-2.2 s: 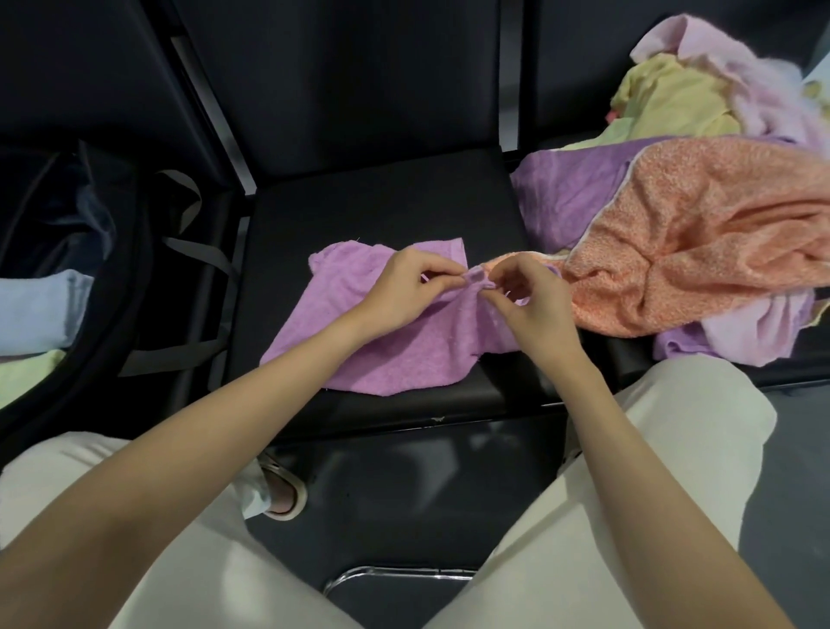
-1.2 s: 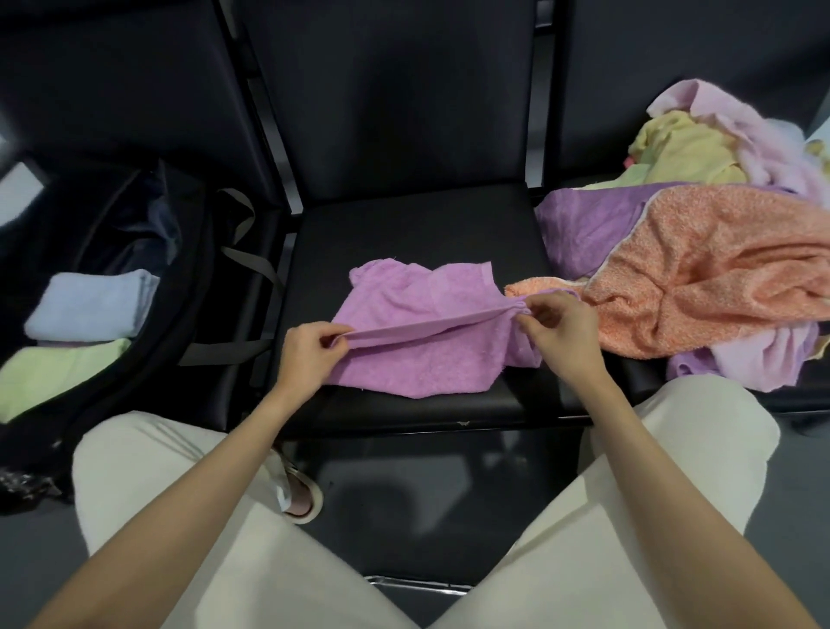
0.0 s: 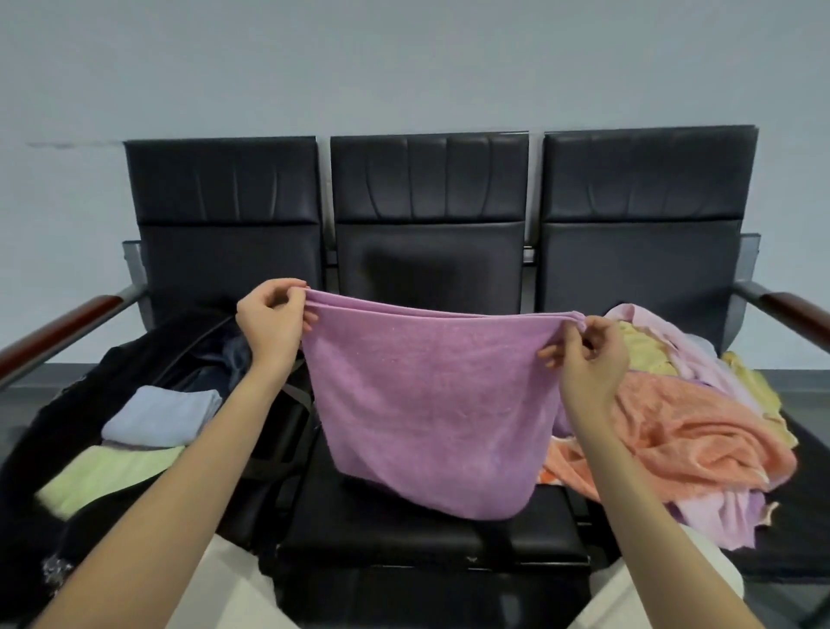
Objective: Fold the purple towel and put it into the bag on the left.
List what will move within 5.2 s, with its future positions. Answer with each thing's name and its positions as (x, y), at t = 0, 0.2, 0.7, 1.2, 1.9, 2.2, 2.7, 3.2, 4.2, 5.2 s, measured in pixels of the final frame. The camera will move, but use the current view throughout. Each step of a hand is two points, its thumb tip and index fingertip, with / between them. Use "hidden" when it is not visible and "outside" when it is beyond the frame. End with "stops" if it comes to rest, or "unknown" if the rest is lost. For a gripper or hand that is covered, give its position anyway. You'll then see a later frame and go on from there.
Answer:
purple towel: (431, 402) (427, 415) (433, 345) (403, 434) (403, 433) (408, 434) (412, 437) (415, 439) (399, 452) (404, 464)
left hand: (294, 295)/(307, 288) (306, 287)/(320, 286) (302, 318)/(319, 318) (291, 508)/(306, 508) (479, 488)/(474, 484) (470, 483)/(468, 481) (471, 487)/(462, 494) (416, 488)/(407, 485) (355, 508)/(330, 518) (365, 457)/(364, 458)
right hand: (574, 321)/(573, 327) (553, 317)/(554, 322) (533, 333)/(534, 331) (485, 469)/(492, 468) (497, 462)/(497, 463) (507, 404)/(516, 416) (510, 387)/(518, 396) (450, 362)/(449, 365) (430, 502)/(458, 491) (447, 471)/(446, 470)

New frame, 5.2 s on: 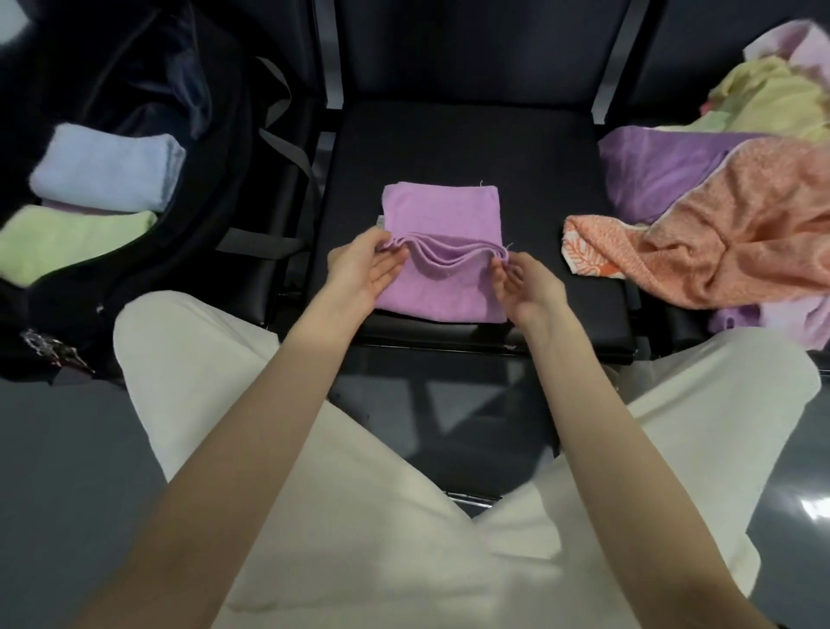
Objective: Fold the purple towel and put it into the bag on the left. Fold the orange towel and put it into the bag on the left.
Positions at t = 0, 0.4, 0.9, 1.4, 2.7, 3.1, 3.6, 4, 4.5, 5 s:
purple towel: (444, 252) (440, 250) (440, 263) (444, 278) (217, 120) (160, 93) (184, 127) (146, 123) stops
left hand: (394, 240)/(394, 242) (410, 291)/(409, 268) (392, 299)/(398, 298) (398, 240)/(374, 219) (128, 100)/(112, 89) (80, 82)/(68, 78) (89, 117)/(91, 103) (195, 99)/(184, 74) (515, 164)/(517, 124) (689, 204)/(670, 209)
right hand: (498, 262)/(494, 261) (480, 287)/(495, 257) (491, 307)/(499, 306) (502, 240)/(507, 244) (235, 110)/(243, 89) (182, 81)/(177, 59) (184, 123)/(191, 97) (295, 97)/(304, 63) (644, 218)/(664, 191) (770, 225)/(798, 205)

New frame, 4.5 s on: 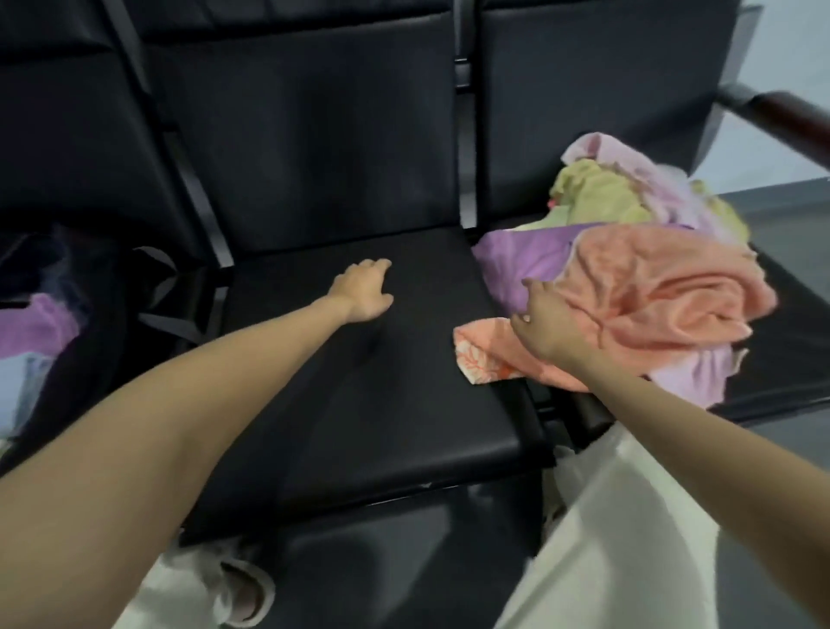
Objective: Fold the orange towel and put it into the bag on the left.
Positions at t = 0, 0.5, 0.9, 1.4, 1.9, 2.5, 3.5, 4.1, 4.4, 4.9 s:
orange leaf-patterned towel: (642, 298) (621, 308) (622, 306) (576, 349) (414, 378) (385, 371) (323, 377) (328, 387) (343, 393) (333, 336)
left hand: (390, 296)/(385, 260) (561, 292)/(547, 299) (571, 250)/(566, 259) (521, 293)/(540, 296) (317, 344)/(321, 346) (235, 264)/(263, 274) (235, 315)/(249, 312) (227, 335)/(242, 332) (147, 317)/(165, 312) (64, 264)/(86, 249)
right hand: (518, 321)/(529, 291) (629, 301)/(646, 278) (636, 296)/(663, 275) (570, 318)/(525, 308) (469, 301)/(496, 306) (462, 312)/(465, 320) (437, 399)/(426, 396) (394, 431)/(405, 441) (439, 344)/(446, 353) (498, 226)/(493, 228)

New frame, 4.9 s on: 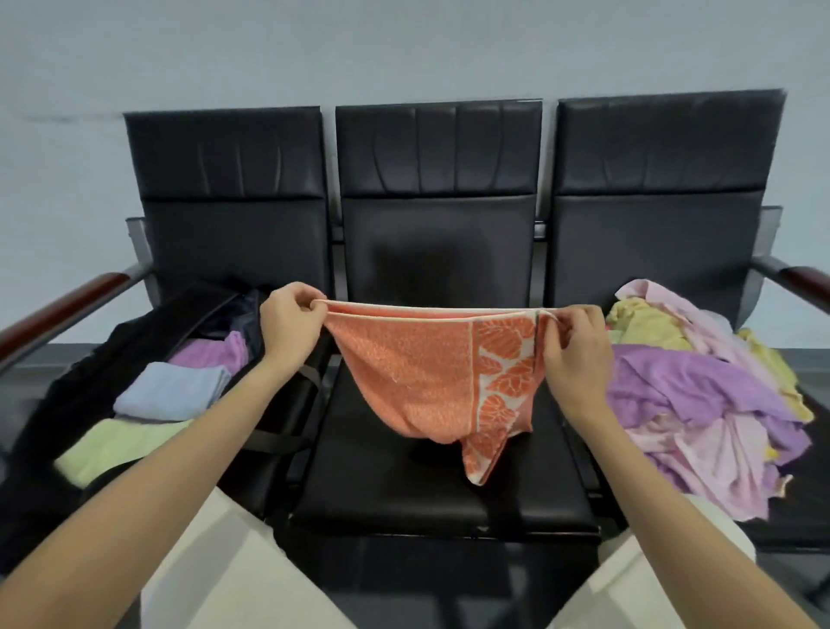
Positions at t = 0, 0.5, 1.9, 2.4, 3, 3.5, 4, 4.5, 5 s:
orange leaf-patterned towel: (438, 376) (406, 388) (430, 412) (426, 407) (428, 416) (436, 423) (410, 439) (409, 433) (418, 457)
left hand: (314, 306)/(324, 301) (282, 263)/(294, 261) (355, 484)/(360, 469) (493, 474)/(494, 466) (497, 469)/(473, 463) (455, 472)/(423, 470) (363, 475)/(350, 490) (358, 479)/(337, 477) (374, 518)/(366, 522)
right hand: (554, 320)/(551, 321) (539, 323)/(542, 321) (505, 477)/(504, 455) (518, 459)/(517, 446) (512, 380)/(524, 381) (497, 338)/(491, 352) (415, 356)/(414, 370) (447, 444)/(457, 438) (456, 502)/(471, 515)

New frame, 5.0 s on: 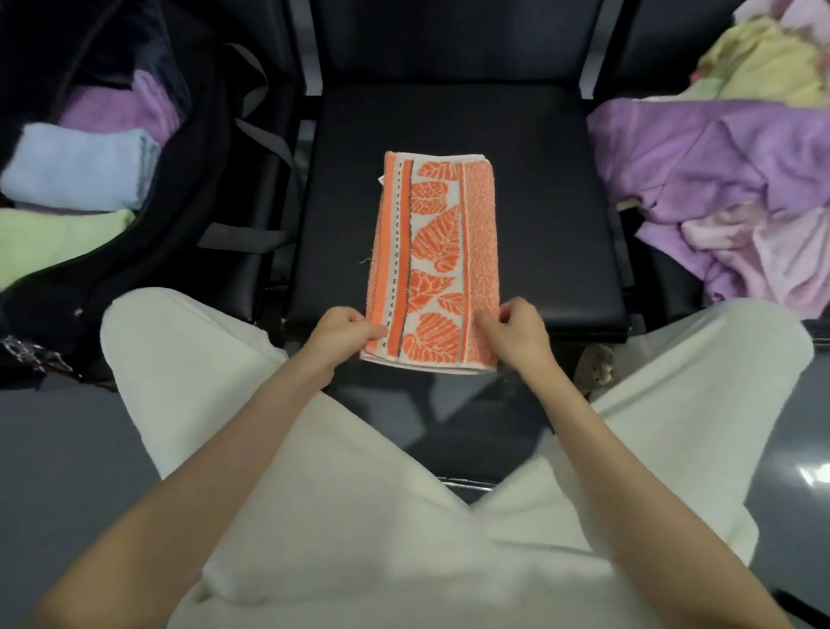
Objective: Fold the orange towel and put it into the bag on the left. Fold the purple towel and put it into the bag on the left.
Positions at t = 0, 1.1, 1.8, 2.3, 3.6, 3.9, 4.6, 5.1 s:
orange leaf-patterned towel: (433, 262) (445, 230) (443, 258) (444, 296) (7, 176) outside outside (30, 225)
left hand: (383, 328)/(374, 333) (409, 266)/(413, 242) (394, 306)/(381, 310) (384, 259)/(372, 245) (71, 157)/(59, 176) outside outside (379, 145)/(371, 101)
right hand: (478, 311)/(494, 324) (466, 255)/(485, 221) (474, 303)/(491, 302) (481, 258)/(484, 267) (176, 192)/(217, 174) (57, 206)/(91, 177) (140, 204)/(157, 165) (540, 198)/(565, 154)

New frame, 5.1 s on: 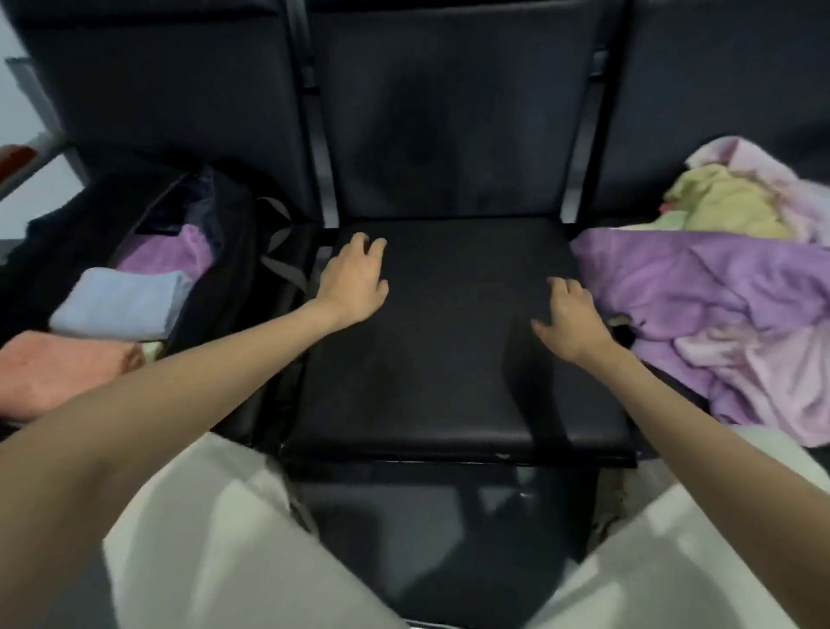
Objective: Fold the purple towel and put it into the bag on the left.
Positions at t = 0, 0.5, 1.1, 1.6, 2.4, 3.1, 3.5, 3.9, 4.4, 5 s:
purple towel: (707, 279) (707, 279) (722, 285) (691, 281) (495, 368) (529, 355) (523, 358) (496, 360) (488, 366) (496, 368)
left hand: (384, 279)/(378, 244) (629, 334)/(629, 294) (655, 292)/(649, 292) (705, 158)/(704, 165) (389, 278)/(396, 280) (440, 256)/(451, 260) (415, 259)/(422, 260) (345, 314)/(351, 316) (350, 387)/(351, 382) (375, 383)/(366, 390)
right hand: (533, 322)/(554, 283) (728, 351)/(759, 309) (775, 320)/(772, 309) (792, 291)/(790, 303) (544, 309)/(548, 302) (455, 335)/(476, 338) (470, 336)/(475, 350) (540, 363)/(536, 358) (582, 400)/(578, 399) (597, 402)/(573, 403)

